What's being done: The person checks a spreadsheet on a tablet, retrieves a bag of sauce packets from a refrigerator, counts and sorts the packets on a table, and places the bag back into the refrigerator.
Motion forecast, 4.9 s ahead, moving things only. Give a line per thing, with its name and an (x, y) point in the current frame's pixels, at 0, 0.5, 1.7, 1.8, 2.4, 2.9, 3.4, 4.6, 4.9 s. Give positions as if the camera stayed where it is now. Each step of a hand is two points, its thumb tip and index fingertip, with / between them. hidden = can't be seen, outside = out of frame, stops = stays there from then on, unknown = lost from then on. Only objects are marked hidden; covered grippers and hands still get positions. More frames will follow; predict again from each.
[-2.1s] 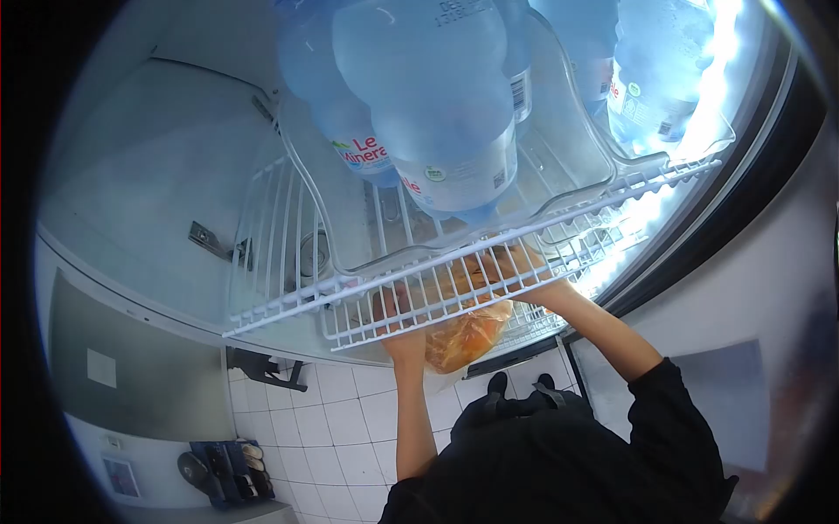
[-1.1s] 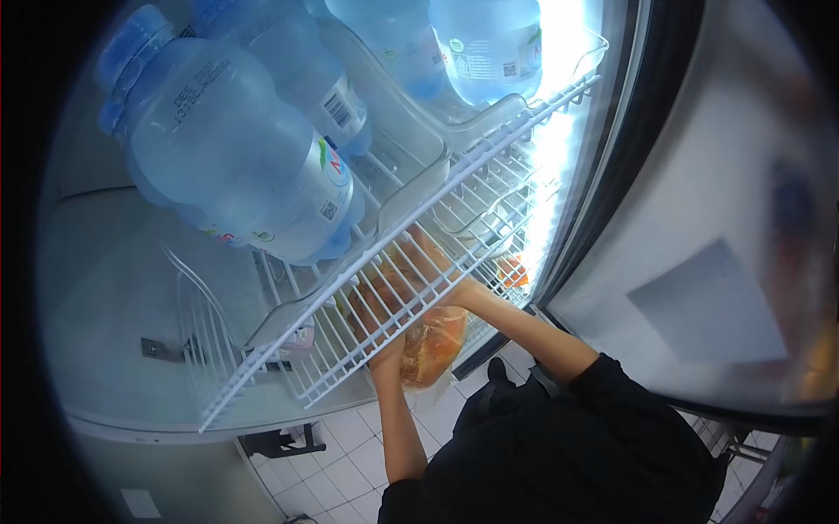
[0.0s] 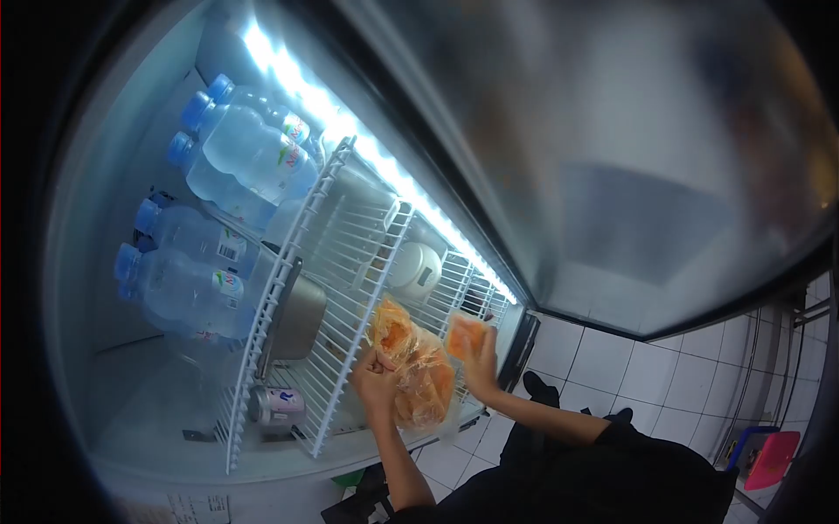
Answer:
large clear plastic bag of orange sauce packets: (412, 367) (634, 424) hidden hidden hidden hidden hidden hidden hidden
stack of orange sauce packets: (465, 337) (641, 448) hidden hidden hidden hidden hidden hidden hidden
left hand: (391, 368)/(389, 368) (682, 402)/(685, 405) unknown
right hand: (464, 331)/(469, 324) (625, 391)/(616, 378) unknown

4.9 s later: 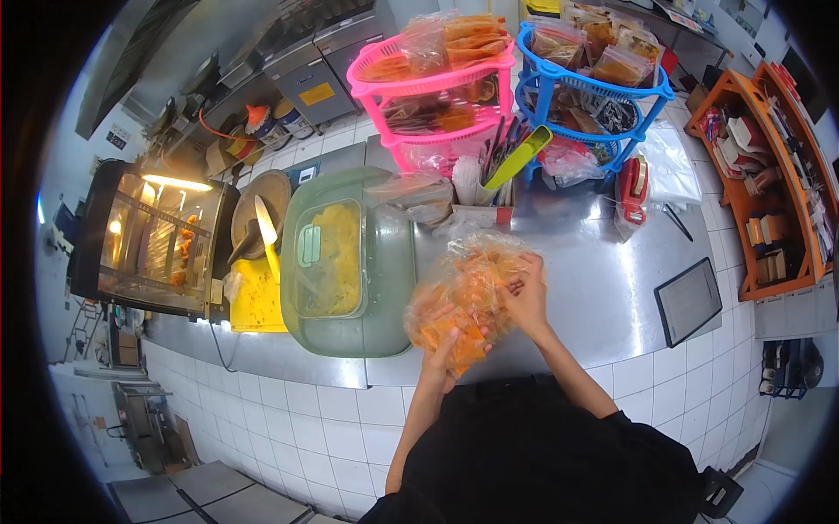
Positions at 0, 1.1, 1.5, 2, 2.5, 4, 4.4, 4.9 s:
stack of orange sauce packets: (460, 345) (439, 331) (436, 337) (456, 331) (449, 331) (541, 166) (543, 183) (538, 182)
left hand: (456, 330)/(452, 307) (406, 350)/(424, 301) (381, 352)/(427, 301) (423, 340)/(446, 292) (438, 333)/(463, 297) (384, 84)/(395, 58) (383, 70)/(387, 61) (381, 56)/(378, 50)
right hand: (503, 284)/(523, 256) (509, 282)/(512, 246) (478, 281)/(488, 240) (538, 286)/(542, 256) (452, 345)/(443, 301) (573, 161)/(548, 147) (575, 176)/(552, 164) (571, 177)/(550, 166)

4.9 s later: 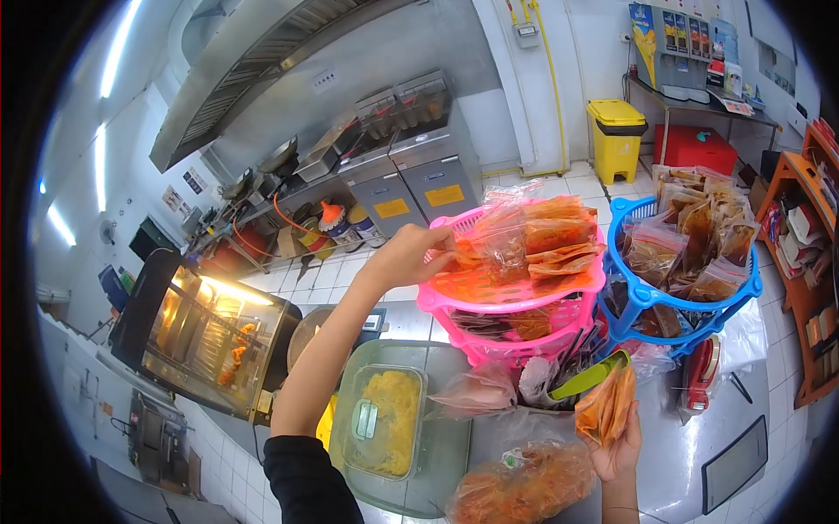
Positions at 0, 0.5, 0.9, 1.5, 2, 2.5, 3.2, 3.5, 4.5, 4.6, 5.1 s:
stack of orange sauce packets: (604, 406) (484, 187) (448, 233) (453, 238) (451, 238) (451, 241) (449, 241) (449, 240) (451, 238) (452, 235) (453, 231)
left hand: (451, 259)/(449, 249) (429, 268)/(440, 260) (428, 277)/(439, 272) (431, 280)/(429, 266) (420, 291)/(413, 273) (418, 308)/(417, 303) (404, 291)/(404, 282) (407, 297)/(410, 288) (422, 284)/(425, 271) (426, 268)/(427, 256) (453, 306)/(453, 277)
right hand: (639, 404)/(620, 385) (488, 194)/(513, 109) (451, 242)/(410, 196) (460, 241)/(416, 199) (465, 229)/(417, 196) (463, 229)/(417, 198) (464, 229)/(416, 197) (464, 230)/(418, 199) (465, 232)/(417, 198) (464, 235)/(417, 196) (463, 240)/(433, 183)

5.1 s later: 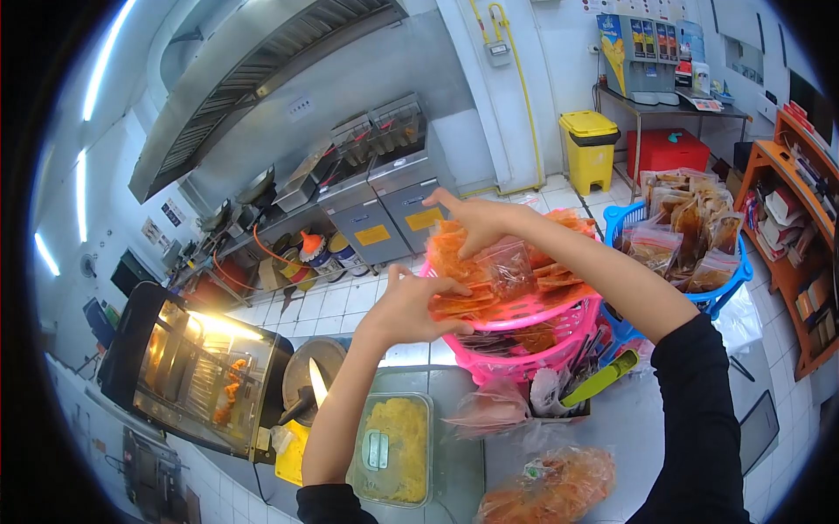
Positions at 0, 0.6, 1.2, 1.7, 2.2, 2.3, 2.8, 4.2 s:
stack of orange sauce packets: (455, 252) (450, 253) (450, 284) (471, 279) (466, 285) stops
left hand: (467, 324)/(463, 297) (465, 314)/(470, 297) (455, 313)/(442, 243) (466, 314)/(459, 262) (460, 318)/(452, 256) (463, 327)/(445, 264) (535, 515)/(532, 485) (560, 499)/(547, 488)
right hand: (466, 259)/(431, 204) (471, 272)/(427, 218) (472, 295)/(425, 231) (572, 445)/(563, 406) (574, 504)/(573, 484) (568, 517)/(569, 492) (569, 513)/(565, 493) (571, 488)/(555, 468)

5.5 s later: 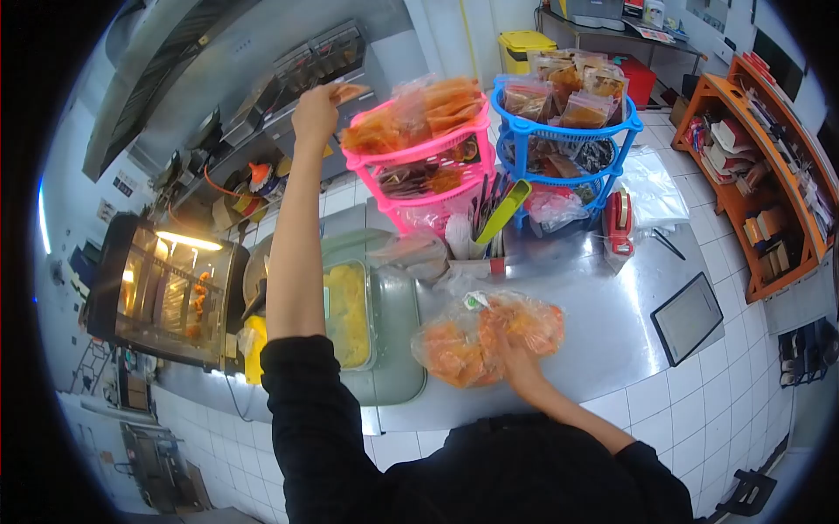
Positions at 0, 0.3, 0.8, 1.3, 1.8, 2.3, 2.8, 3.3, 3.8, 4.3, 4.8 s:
small orange sauce packet: (347, 93) (364, 89) (374, 103) hidden hidden hidden hidden hidden hidden hidden hidden
stack of orange sauce packets: hidden hidden hidden hidden hidden hidden hidden hidden (513, 350) (517, 336) (525, 337)
left hand: (333, 98)/(344, 85) (353, 95)/(363, 87) (366, 102)/(374, 92) (356, 124)/(366, 119) (414, 335)/(409, 337) (437, 363)/(433, 355) (424, 365)/(437, 357) (416, 365)/(428, 354) (417, 355)/(430, 348) (438, 345)/(443, 337) (489, 363)/(494, 331)
right hand: (506, 359)/(497, 325) (500, 359)/(494, 329) (503, 358)/(486, 325) (509, 355)/(495, 325) (505, 339)/(489, 306) (477, 356)/(448, 320) (452, 362)/(425, 332) (464, 353)/(446, 319) (529, 359)/(517, 341) (536, 350)/(535, 348) (548, 339)/(554, 329)

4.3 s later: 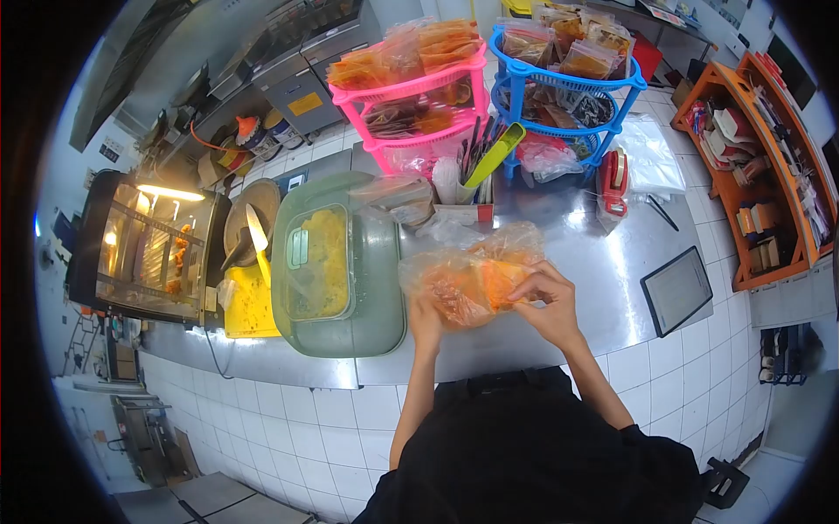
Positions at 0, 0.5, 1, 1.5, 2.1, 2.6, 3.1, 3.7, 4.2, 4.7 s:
stack of orange sauce packets: (503, 283) (513, 283) (499, 301) (496, 312) (485, 330) (476, 322) (475, 327) (437, 313) (426, 320) (405, 321)
left hand: (419, 292)/(425, 285) (473, 309)/(479, 276) (482, 308)/(477, 288) (464, 296)/(464, 301) (465, 321)/(458, 305) (470, 321)/(457, 306) (455, 318)/(459, 307) (427, 310)/(416, 301) (413, 314)/(407, 305) (395, 317)/(387, 308)
right hand: (523, 300)/(522, 297) (538, 287)/(545, 277) (545, 274)/(552, 274) (523, 282)/(527, 278) (507, 309)/(508, 292) (495, 318)/(498, 288) (492, 320)/(499, 295) (516, 353)/(511, 333) (483, 300)/(478, 267) (448, 295)/(440, 245)

